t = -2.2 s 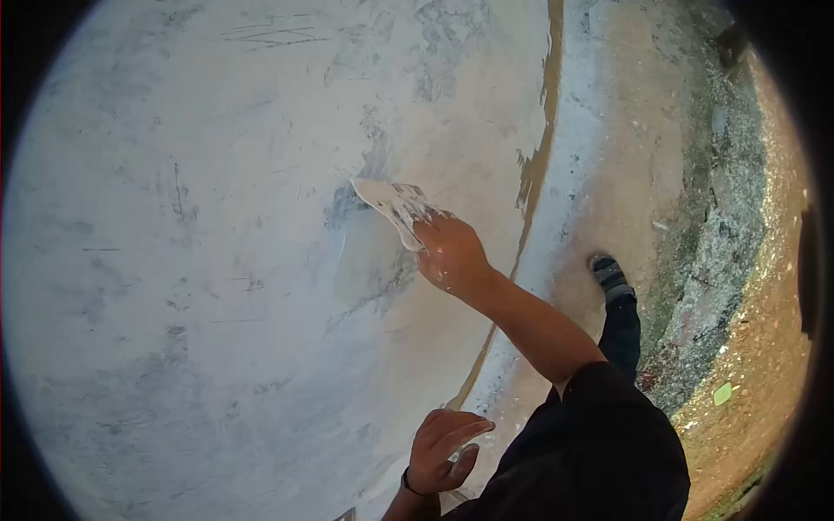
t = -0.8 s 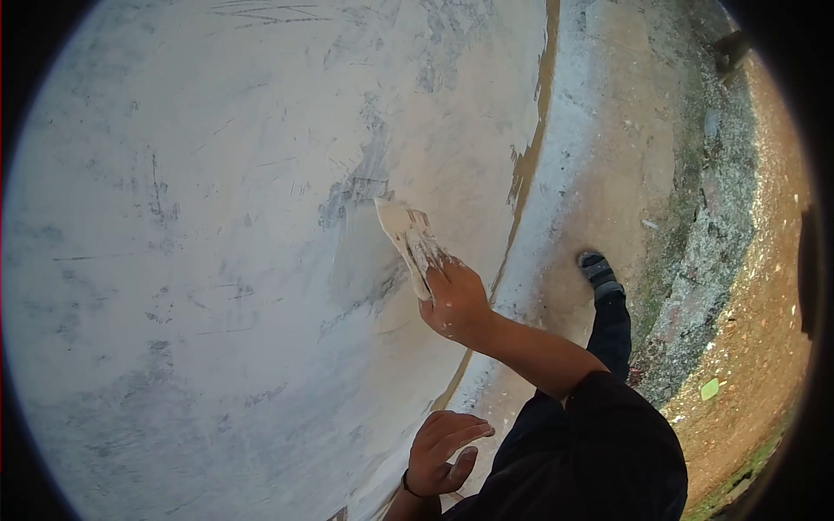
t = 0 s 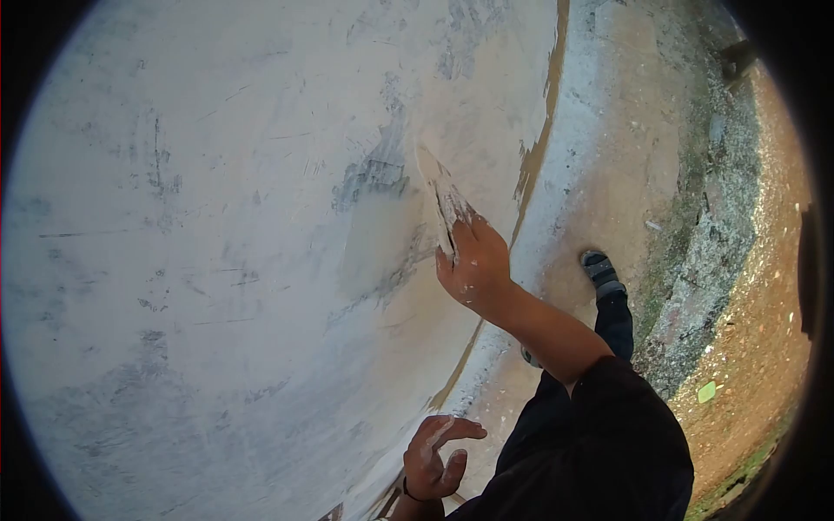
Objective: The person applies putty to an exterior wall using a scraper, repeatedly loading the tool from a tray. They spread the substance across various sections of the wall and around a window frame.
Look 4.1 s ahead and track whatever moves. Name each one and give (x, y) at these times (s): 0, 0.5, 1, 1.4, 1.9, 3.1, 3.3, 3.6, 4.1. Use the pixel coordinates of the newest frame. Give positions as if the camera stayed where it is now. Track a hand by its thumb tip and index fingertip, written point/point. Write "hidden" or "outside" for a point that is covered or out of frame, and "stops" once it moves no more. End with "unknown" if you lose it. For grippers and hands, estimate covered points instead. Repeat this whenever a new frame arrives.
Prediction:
putty-covered red scraper: (444, 201) (407, 310) (381, 332) (444, 210) (402, 344) (435, 255) (432, 249) (456, 212) (430, 261)
left hand: (467, 449)/(453, 415) (477, 449)/(464, 414) (473, 449)/(468, 420) (475, 453)/(471, 425) (459, 444)/(428, 405) (515, 395)/(509, 360) (501, 370)/(490, 335) (475, 327)/(457, 291) (431, 340)/(426, 313)
right hand: (440, 259)/(445, 236) (435, 351)/(429, 337) (394, 367)/(392, 359) (433, 275)/(441, 254) (420, 375)/(418, 369) (458, 254)/(450, 237) (454, 245)/(449, 230) (480, 215)/(478, 197) (427, 299)/(427, 283)

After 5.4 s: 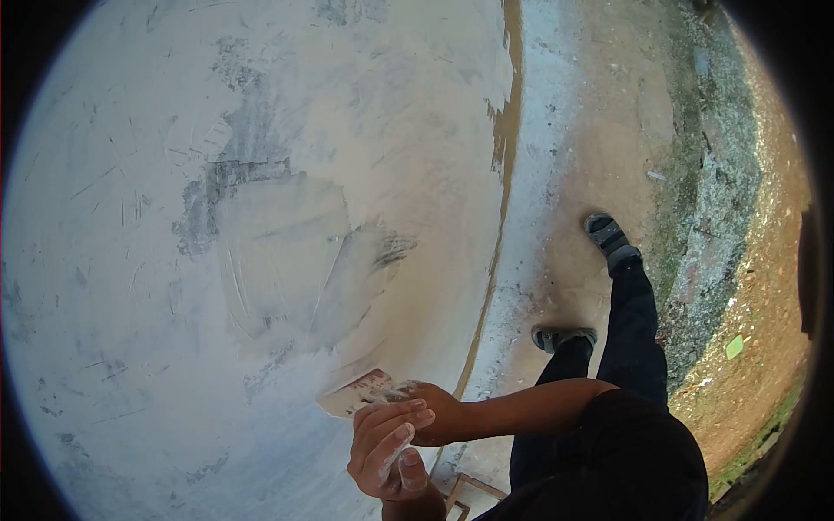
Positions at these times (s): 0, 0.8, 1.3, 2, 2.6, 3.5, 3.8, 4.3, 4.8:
putty-covered red scraper: (365, 393) (456, 223) (371, 357) (372, 294) (421, 286) (350, 392) (346, 317) (456, 206) (285, 450)
left hand: (414, 445)/(405, 423) (460, 396)/(458, 377) (473, 432)/(473, 407) (439, 454)/(442, 439) outside/(445, 499) outside/(470, 507) (472, 502)/(469, 479) (490, 485)/(504, 467) outside
right hand: (394, 430)/(385, 421) (464, 250)/(470, 228) (392, 397)/(389, 386) (384, 347)/(386, 331) (430, 334)/(430, 307) (383, 402)/(367, 379) (384, 312)/(375, 287) (471, 232)/(472, 212) (318, 473)/(314, 462)

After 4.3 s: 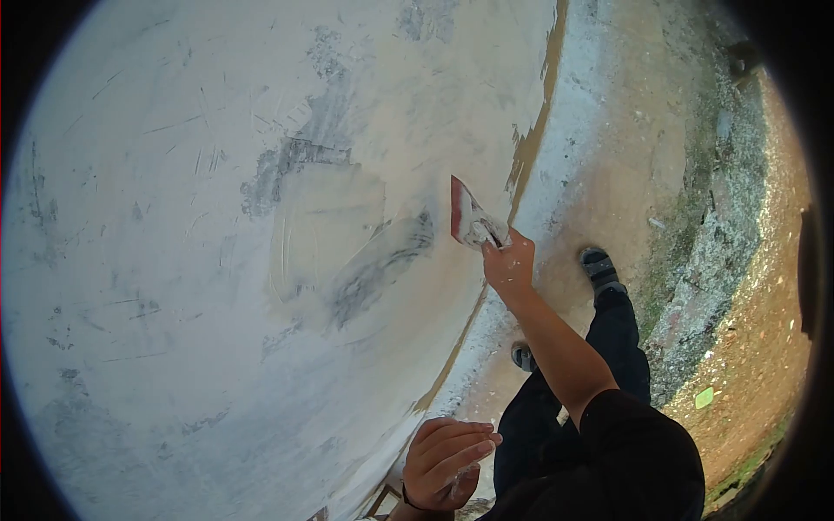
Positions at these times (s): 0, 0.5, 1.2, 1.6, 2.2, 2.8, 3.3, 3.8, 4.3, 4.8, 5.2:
putty-covered red scraper: (474, 219) (290, 411) (466, 196) (226, 346) (458, 197) (292, 361) (450, 240) (308, 314) (262, 480) outside outside
left hand: (479, 456)/(492, 442) outside outside/(498, 515) outside (477, 457)/(495, 449) (427, 514)/(442, 503) (520, 422)/(528, 410) outside unknown
right hand: (483, 244)/(487, 227) (317, 437)/(318, 425) (476, 216)/(476, 200) (252, 387)/(243, 359) (477, 209)/(474, 194) (315, 395)/(307, 368) (477, 248)/(477, 236) (311, 357)/(321, 344) (297, 495)/(277, 470) outside outside

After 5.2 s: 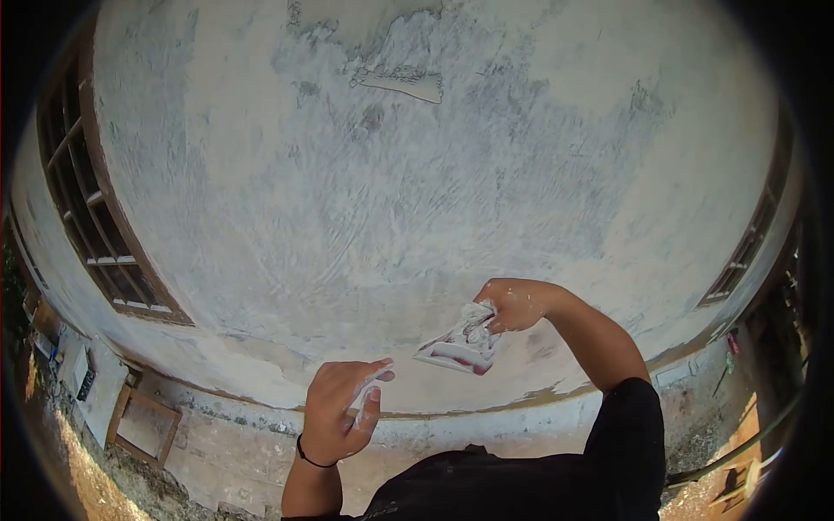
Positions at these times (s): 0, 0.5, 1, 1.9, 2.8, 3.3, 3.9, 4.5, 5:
putty-covered red scraper: (464, 343) (476, 81) (405, 77) (386, 146) (368, 179) (387, 94) (349, 253) (366, 185) (382, 141)
left hand: (374, 389)/(383, 362) (346, 280)/(365, 246) (306, 249)/(324, 225) (298, 255)/(315, 235) (290, 239)/(305, 222) (284, 247)/(297, 227) (291, 259)/(303, 236) (277, 248)/(290, 230) (265, 251)/(278, 235)
right hand: (491, 327)/(484, 323) (516, 79)/(511, 76) (395, 124)/(395, 111) (417, 154)/(412, 144) (367, 216)/(365, 206) (389, 136)/(386, 118) (351, 286)/(348, 272) (360, 221)/(359, 205) (393, 177)/(389, 156)

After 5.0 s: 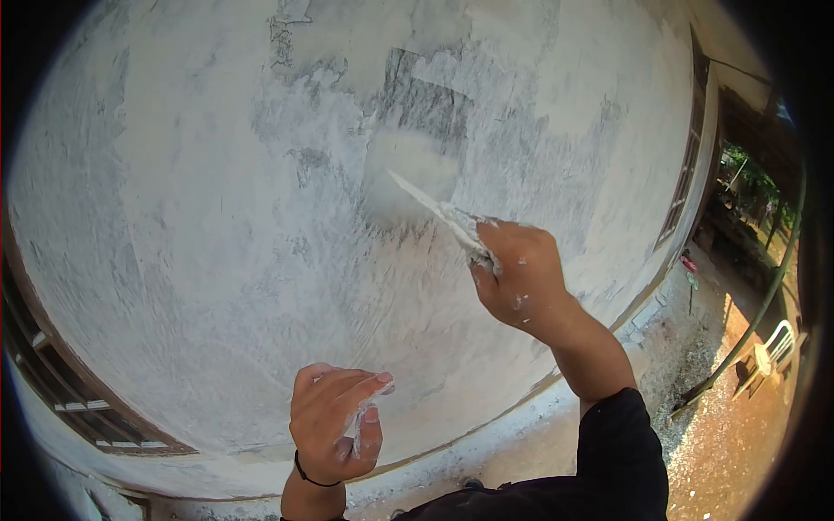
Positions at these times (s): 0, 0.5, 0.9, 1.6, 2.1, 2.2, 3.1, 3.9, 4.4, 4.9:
putty-covered red scraper: (450, 221) (449, 142) (400, 295) (387, 345) (399, 296) (413, 303) (385, 376) (406, 284) (378, 385) (412, 241)
left hand: (373, 404)/(382, 379) (346, 400)/(354, 376) (340, 406)/(348, 387) (344, 437)/(354, 416) (326, 447)/(332, 424) (323, 442)/(330, 420) (348, 403)/(362, 381) (312, 333)/(332, 310) (314, 364)/(336, 340) (303, 375)/(319, 346)
right hand: (474, 262)/(470, 240) (478, 201)/(473, 174) (402, 329)/(397, 321) (418, 355)/(411, 351) (436, 293)/(431, 287) (445, 311)/(441, 308) (401, 400)/(396, 392) (431, 314)/(425, 310) (388, 409)/(387, 405) (452, 263)/(442, 250)

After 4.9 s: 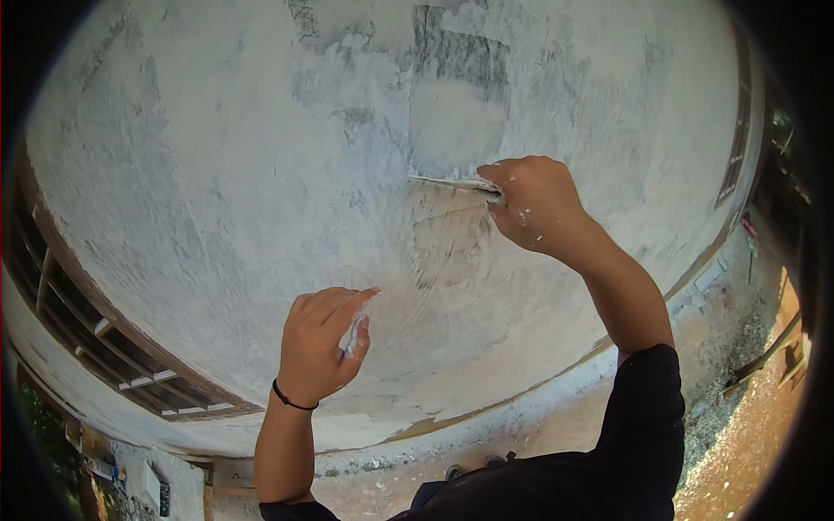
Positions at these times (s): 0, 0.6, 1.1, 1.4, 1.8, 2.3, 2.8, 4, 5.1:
putty-covered red scraper: (463, 186) (140, 241) (209, 354) (189, 285) (165, 276) (138, 285) (216, 353) (119, 206) (158, 240)
left hand: (360, 319)/(374, 290) (167, 404)/(160, 382) (154, 410)/(150, 396) (150, 399)/(143, 384) (155, 385)/(151, 370) (150, 392)/(142, 376) (152, 404)/(149, 392) (150, 392)/(143, 376) (162, 390)/(159, 375)
right hand: (503, 206)/(492, 193) (163, 259)/(159, 258) (225, 363)/(218, 353) (194, 271)/(187, 260) (171, 265)/(164, 255) (155, 300)/(145, 295) (230, 373)/(224, 365) (127, 209)/(119, 194) (166, 231)/(158, 219)

